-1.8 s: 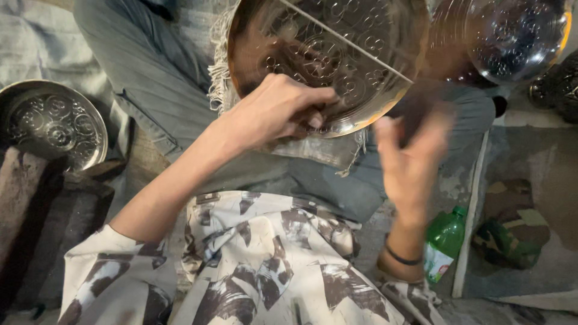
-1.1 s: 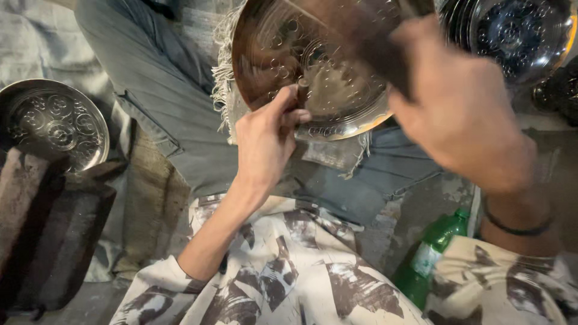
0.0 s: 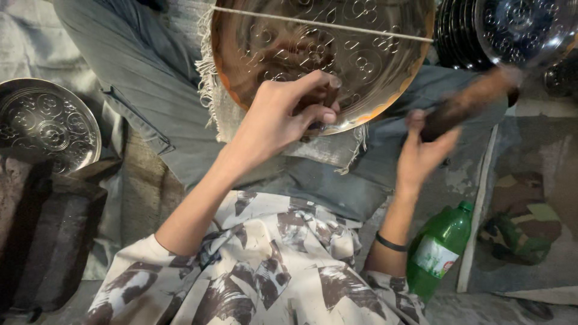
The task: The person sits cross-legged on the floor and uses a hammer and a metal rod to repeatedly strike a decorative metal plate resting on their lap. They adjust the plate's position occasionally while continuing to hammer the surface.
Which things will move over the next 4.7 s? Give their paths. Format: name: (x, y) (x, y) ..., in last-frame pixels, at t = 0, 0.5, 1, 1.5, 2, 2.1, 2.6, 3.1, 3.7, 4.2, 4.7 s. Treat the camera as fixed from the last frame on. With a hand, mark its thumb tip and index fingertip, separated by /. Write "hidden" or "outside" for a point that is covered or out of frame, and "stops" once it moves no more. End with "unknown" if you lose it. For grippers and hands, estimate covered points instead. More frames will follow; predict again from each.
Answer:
dark wooden mallet stick: (468, 102) (529, 69) (420, 61) (438, 95) (389, 118) (439, 103) (445, 79) (340, 61) (402, 37) (380, 93) (383, 105)
small metal punch rod: (332, 92) (330, 88) (334, 92) (352, 107) (355, 96) (353, 101) (350, 105) (319, 91) (321, 93) (345, 103) (350, 98)
left hand: (330, 111)/(336, 84) (322, 107)/(330, 78) (325, 108)/(336, 82) (334, 122)/(349, 103) (335, 119)/(347, 99) (336, 117)/(348, 96) (333, 121)/(344, 102) (314, 124)/(316, 95) (309, 110)/(323, 83) (328, 120)/(339, 102) (327, 127)/(345, 101)
right hand: (425, 109)/(454, 105) (461, 70)/(564, 21) (415, 104)/(452, 60) (408, 118)/(450, 85) (381, 148)/(424, 107) (392, 144)/(460, 99) (406, 108)/(439, 76) (393, 104)/(359, 53) (397, 95)/(396, 33) (389, 130)/(395, 84) (386, 140)/(414, 98)

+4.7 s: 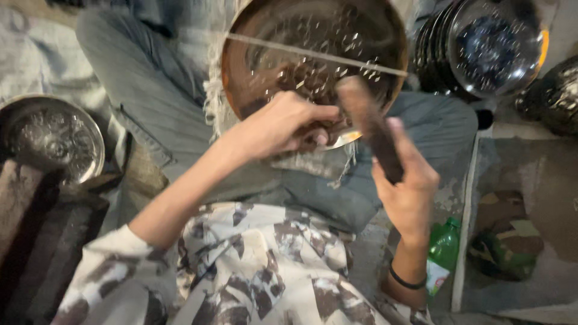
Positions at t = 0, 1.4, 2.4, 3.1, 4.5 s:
dark wooden mallet stick: (371, 126) (326, 52) (380, 129) (486, 137) (353, 88)
small metal punch rod: (341, 119) (304, 111) (337, 131) (333, 122) (316, 112)
left hand: (320, 145)/(337, 122) (294, 128)/(299, 108) (296, 143)/(332, 124) (296, 134)/(330, 114) (300, 132)/(316, 110)
right hand: (376, 159)/(399, 119) (355, 100)/(351, 29) (372, 160)/(406, 128) (424, 159)/(499, 137) (365, 130)/(375, 105)

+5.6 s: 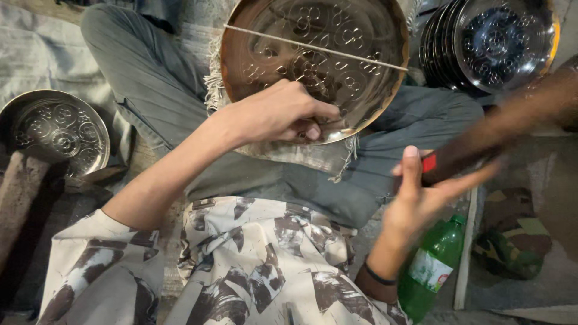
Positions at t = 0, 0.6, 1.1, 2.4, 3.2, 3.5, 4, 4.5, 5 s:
dark wooden mallet stick: (497, 128) (345, 102) (315, 88) (374, 136) (373, 123) (427, 80) (331, 45) (354, 60) (357, 130)
small metal punch rod: (337, 121) (323, 109) (285, 105) (334, 119) (333, 118) (312, 104) (292, 100) (300, 102) (329, 110)
left hand: (306, 136)/(335, 118) (287, 130)/(318, 101) (287, 117)/(291, 100) (295, 135)/(317, 126) (289, 134)/(328, 114) (285, 126)/(315, 104) (279, 119)/(287, 91) (286, 120)/(298, 97) (288, 134)/(323, 115)
right hand: (413, 149)/(492, 149) (370, 140)/(366, 94) (374, 109)/(324, 64) (370, 170)/(385, 133) (365, 153)/(401, 123) (379, 123)/(410, 74) (358, 96)/(351, 35) (368, 108)/(372, 62) (358, 164)/(379, 116)

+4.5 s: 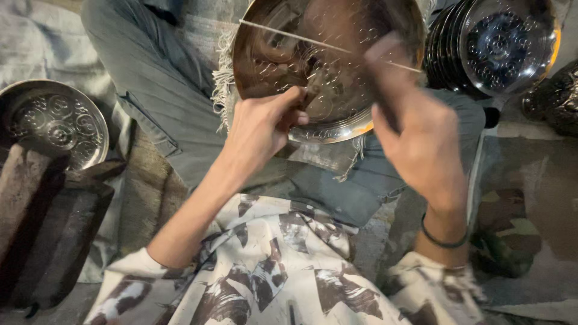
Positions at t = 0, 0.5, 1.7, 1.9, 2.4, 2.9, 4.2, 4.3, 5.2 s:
dark wooden mallet stick: (361, 59) (360, 129) (417, 135) (421, 128) (446, 57) (335, 50) (482, 116) (454, 121) (405, 91)
small metal punch rod: (303, 99) (332, 108) (338, 119) (334, 118) (312, 92) (285, 96) (260, 55) (310, 98) (331, 103)
left hand: (289, 117)/(302, 94) (290, 131)/(325, 113) (298, 132)/(333, 116) (296, 127)/(328, 118) (281, 128)/(304, 102) (284, 109)/(280, 94) (282, 73)/(278, 69) (315, 109)/(326, 90) (322, 120)/(329, 98)
right hand: (372, 107)/(381, 62) (359, 163)/(383, 115) (382, 159)/(429, 137) (382, 152)/(432, 124) (390, 117)/(430, 52) (364, 103)/(343, 55) (421, 126)/(449, 118) (408, 125)/(432, 121) (407, 135)/(411, 84)

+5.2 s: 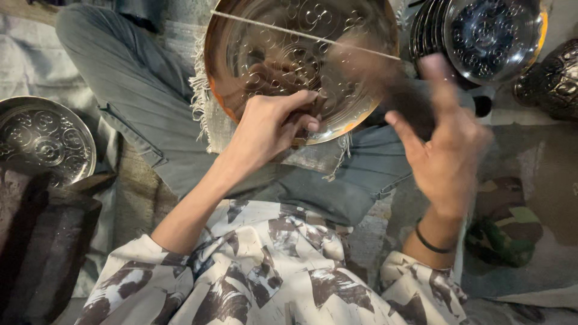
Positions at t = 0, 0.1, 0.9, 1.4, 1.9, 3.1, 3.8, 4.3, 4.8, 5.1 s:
dark wooden mallet stick: (393, 86) (402, 79) (375, 121) (450, 126) (447, 74) (365, 44) (413, 98) (407, 105) (365, 91) (352, 87)
small metal punch rod: (319, 103) (319, 104) (337, 129) (324, 109) (324, 112) (290, 102) (336, 125) (325, 106) stops
left hand: (311, 120)/(317, 98) (311, 121)/(313, 102) (304, 138)/(331, 123) (311, 127)/(325, 105) (309, 128)/(326, 106) (285, 117)/(293, 98) (309, 138)/(328, 120) (301, 131)/(321, 111) stops
right hand: (399, 130)/(398, 79) (396, 134)/(386, 83) (368, 149)/(390, 115) (390, 142)/(428, 129) (379, 118)/(399, 100) (360, 85)/(374, 15) (371, 142)/(393, 106) (384, 141)/(431, 101) (375, 125)/(416, 92) (378, 117)/(395, 78)

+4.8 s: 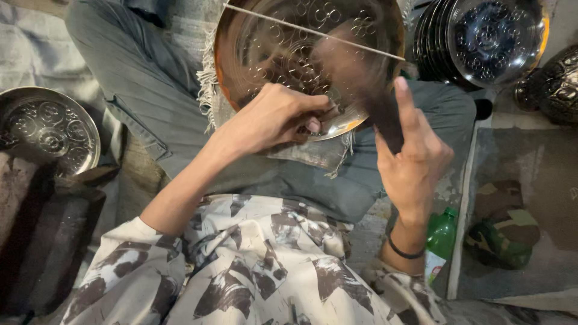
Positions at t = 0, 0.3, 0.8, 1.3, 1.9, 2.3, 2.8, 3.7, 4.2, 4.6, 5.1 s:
dark wooden mallet stick: (368, 90) (356, 86) (325, 73) (350, 52) (376, 116) (360, 131) (401, 122) (346, 61) (322, 86) (437, 69) (354, 123)
small metal punch rod: (331, 108) (327, 108) (299, 98) (304, 101) (332, 112) (333, 121) (332, 110) (295, 97) (290, 102) (316, 104) (327, 111)
left hand: (307, 129)/(323, 109) (305, 127)/(323, 107) (294, 114)/(298, 100) (298, 114)/(301, 104) (297, 133)/(329, 111) (298, 134)/(334, 123) (290, 126)/(331, 103) (280, 121)/(293, 100) (285, 116)/(293, 96) (299, 123)/(314, 101) (291, 130)/(324, 110)
right hand: (377, 124)/(419, 92) (381, 116)/(398, 77) (360, 99)/(357, 47) (372, 101)/(386, 51) (373, 147)/(412, 111) (363, 158)/(398, 128) (385, 146)/(431, 117) (372, 118)/(341, 67) (370, 112)/(340, 65) (383, 128)/(407, 95) (365, 158)/(392, 117)

